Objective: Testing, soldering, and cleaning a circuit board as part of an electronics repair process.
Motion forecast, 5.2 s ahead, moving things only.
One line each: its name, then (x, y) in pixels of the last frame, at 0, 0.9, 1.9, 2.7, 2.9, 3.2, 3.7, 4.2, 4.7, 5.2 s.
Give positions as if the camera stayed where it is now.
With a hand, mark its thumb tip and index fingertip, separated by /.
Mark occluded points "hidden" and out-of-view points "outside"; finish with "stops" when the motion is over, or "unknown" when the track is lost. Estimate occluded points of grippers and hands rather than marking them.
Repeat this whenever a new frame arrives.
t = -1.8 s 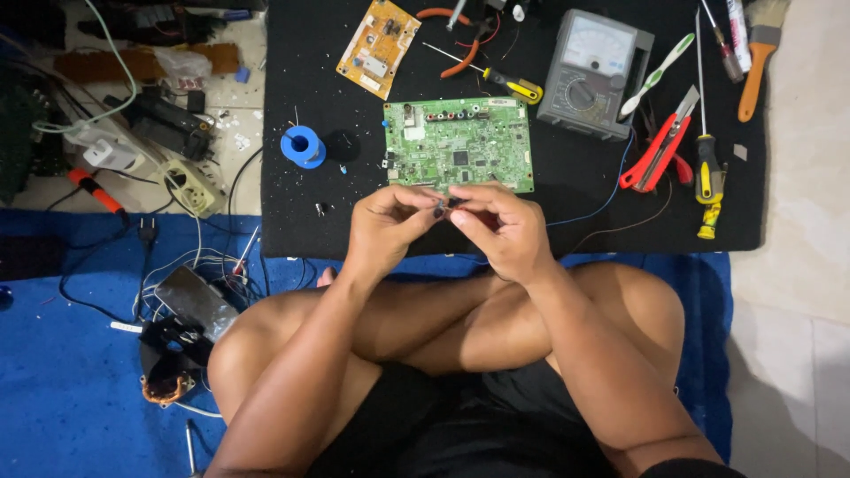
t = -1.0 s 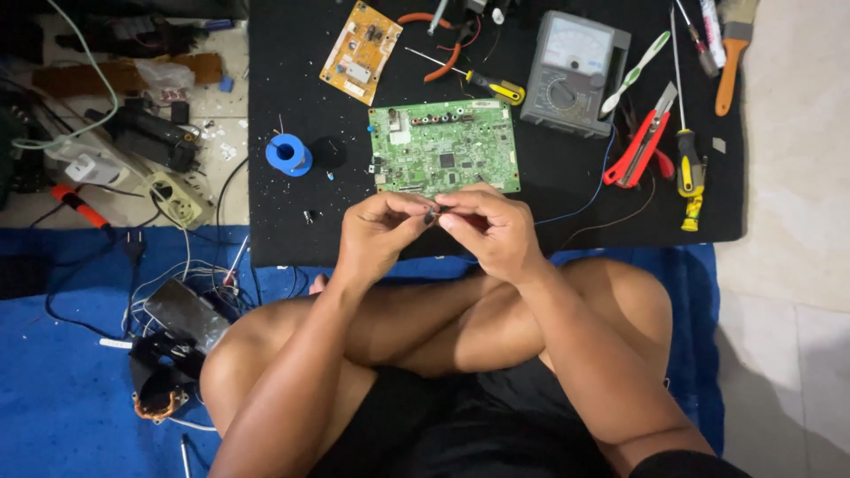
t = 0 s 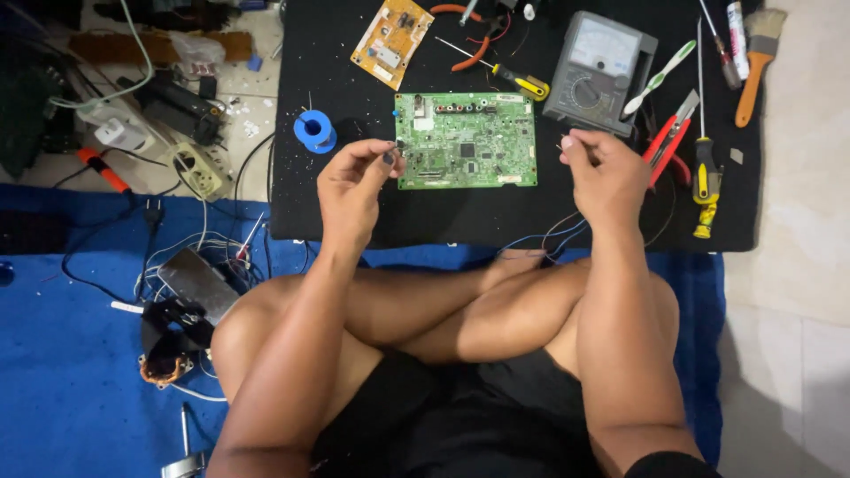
light blue soldering iron: hidden hidden (257, 75) outside outside (390, 159) (474, 255) (602, 225) (584, 172) (526, 156)
left hand: (392, 158)/(390, 148) (371, 194)/(375, 183) (230, 35)/(227, 22) (237, 36)/(237, 28) (190, 76)/(192, 61) (409, 231)/(404, 224) (482, 308)/(486, 299) (456, 330)/(458, 325) (378, 190)/(381, 179) (395, 174)/(400, 162)
right hand: (567, 145)/(569, 140) (599, 162)/(608, 153) (477, 196)/(483, 198) (455, 169)/(462, 167) (449, 169)/(455, 162) (449, 213)/(466, 185) (465, 270)/(474, 270) (589, 239)/(622, 225) (605, 201)/(617, 170) (551, 159)/(543, 149)

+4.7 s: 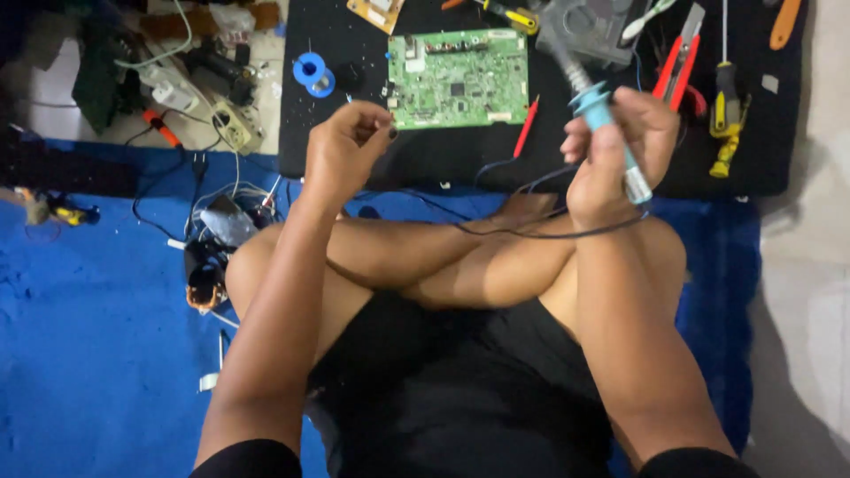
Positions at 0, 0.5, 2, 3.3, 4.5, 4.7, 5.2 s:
light blue soldering iron: (592, 104) (542, 97) (469, 106) (460, 110) (484, 95) (506, 91) (546, 104)
tiny electronic component: hidden hidden (439, 126) (438, 127) (393, 96) (391, 98) hidden
left hand: (384, 134)/(387, 122) (406, 120)/(410, 108) (437, 129)/(439, 124) (435, 131)/(439, 131) (388, 102)/(387, 98) stops
right hand: (610, 132)/(626, 96) (560, 94)/(557, 86) (446, 123)/(451, 116) (442, 118)/(443, 113) (461, 120)/(467, 104) (480, 125)/(496, 101) (511, 143)/(536, 120)

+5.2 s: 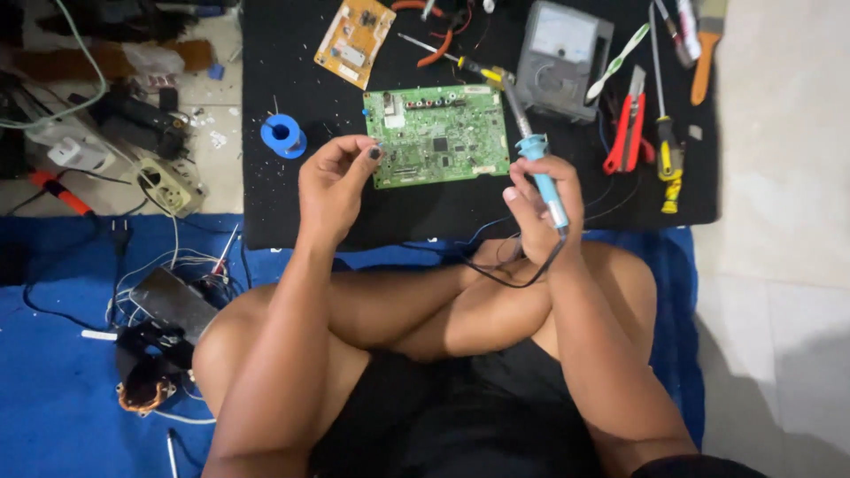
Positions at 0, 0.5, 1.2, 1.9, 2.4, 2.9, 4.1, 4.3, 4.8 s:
light blue soldering iron: (533, 147) (525, 142) (528, 148) (529, 189) (510, 217) (487, 224) (485, 216) (486, 216) (509, 222)
left hand: (377, 152)/(375, 146) (379, 156)/(376, 152) (380, 158)/(375, 152) (392, 190)/(392, 187) (402, 191)/(395, 192) (403, 185)/(395, 192) (400, 195)/(399, 195) (398, 199)/(397, 200) (371, 203)/(375, 197)
right hand: (508, 188)/(530, 165) (501, 182)/(520, 162) (500, 187)/(526, 162) (555, 215)/(549, 184) (535, 226)/(524, 215) (513, 234)/(502, 223) (506, 226)/(497, 215) (505, 223)/(497, 212) (532, 231)/(522, 219)

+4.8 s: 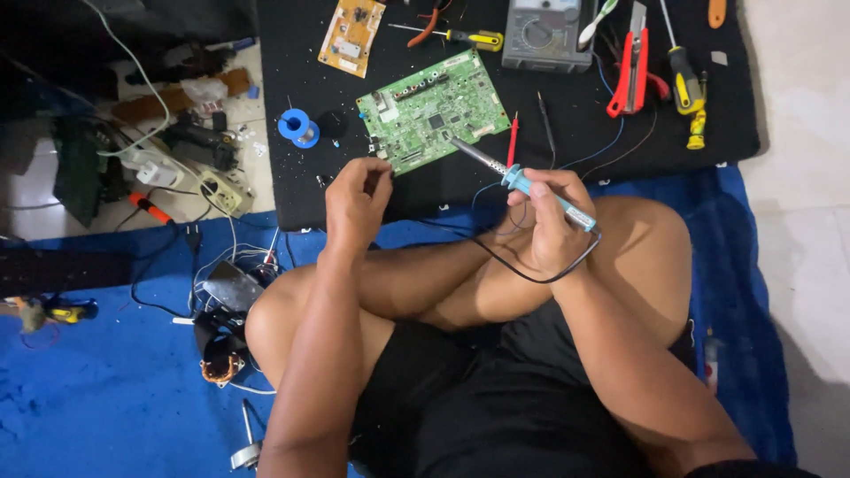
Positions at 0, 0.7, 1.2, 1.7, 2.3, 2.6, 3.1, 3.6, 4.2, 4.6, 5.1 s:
light blue soldering iron: (514, 178) (508, 191) (502, 194) (496, 205) (492, 203) (490, 204) (489, 204) (488, 205) (488, 205) (498, 204) (502, 206)
left hand: (385, 175)/(387, 168) (394, 182)/(401, 175) (405, 177)/(413, 172) (408, 176)/(417, 173) (409, 179)/(419, 174) (409, 180)/(420, 176) stops
right hand: (537, 185)/(529, 174) (527, 196)/(521, 187) (522, 194)/(516, 188) (516, 204)/(511, 197) (511, 204)/(504, 199) (508, 203)/(501, 200) (506, 203)/(500, 199) (506, 203)/(500, 201) (505, 204)/(500, 203) (518, 204)/(511, 201) (522, 205)/(514, 203)

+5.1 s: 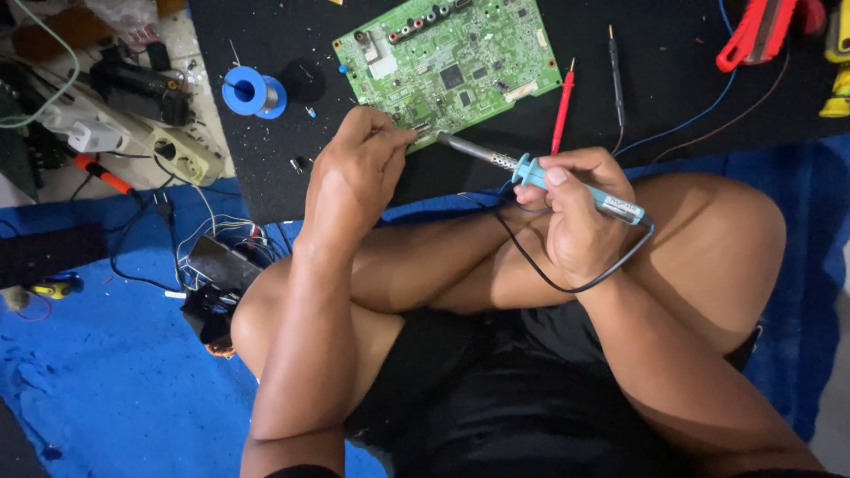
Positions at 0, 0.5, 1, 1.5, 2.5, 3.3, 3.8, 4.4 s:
light blue soldering iron: (526, 171) (523, 172) (511, 174) (510, 175) (519, 172) (510, 173) (508, 174) (515, 171)
right hand: (555, 171)/(544, 165) (554, 173)/(545, 166) (536, 177)/(526, 168) (534, 175)/(525, 169) (546, 172)/(534, 168) (532, 174)/(521, 170) (531, 174)/(523, 169) (543, 172)/(533, 165)

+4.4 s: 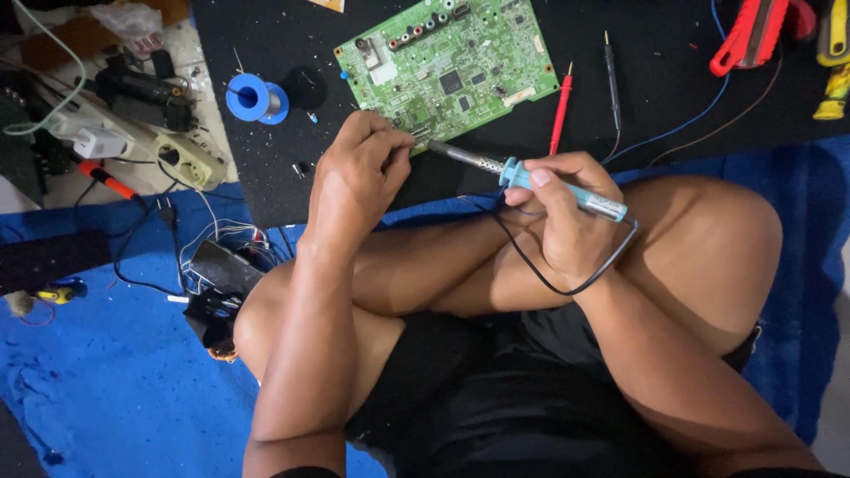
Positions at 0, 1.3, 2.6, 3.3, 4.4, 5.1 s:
light blue soldering iron: (513, 174) (560, 185) (576, 214) (654, 233) outside outside
left hand: (404, 146)/(407, 146) (207, 164)/(201, 148) (264, 153)/(259, 146) (293, 191)/(292, 183) (254, 82)/(251, 61) (278, 112)/(273, 86)
right hand: (540, 174)/(531, 168) (599, 189)/(585, 178) (619, 223)/(611, 206) (725, 244)/(706, 225) outside outside

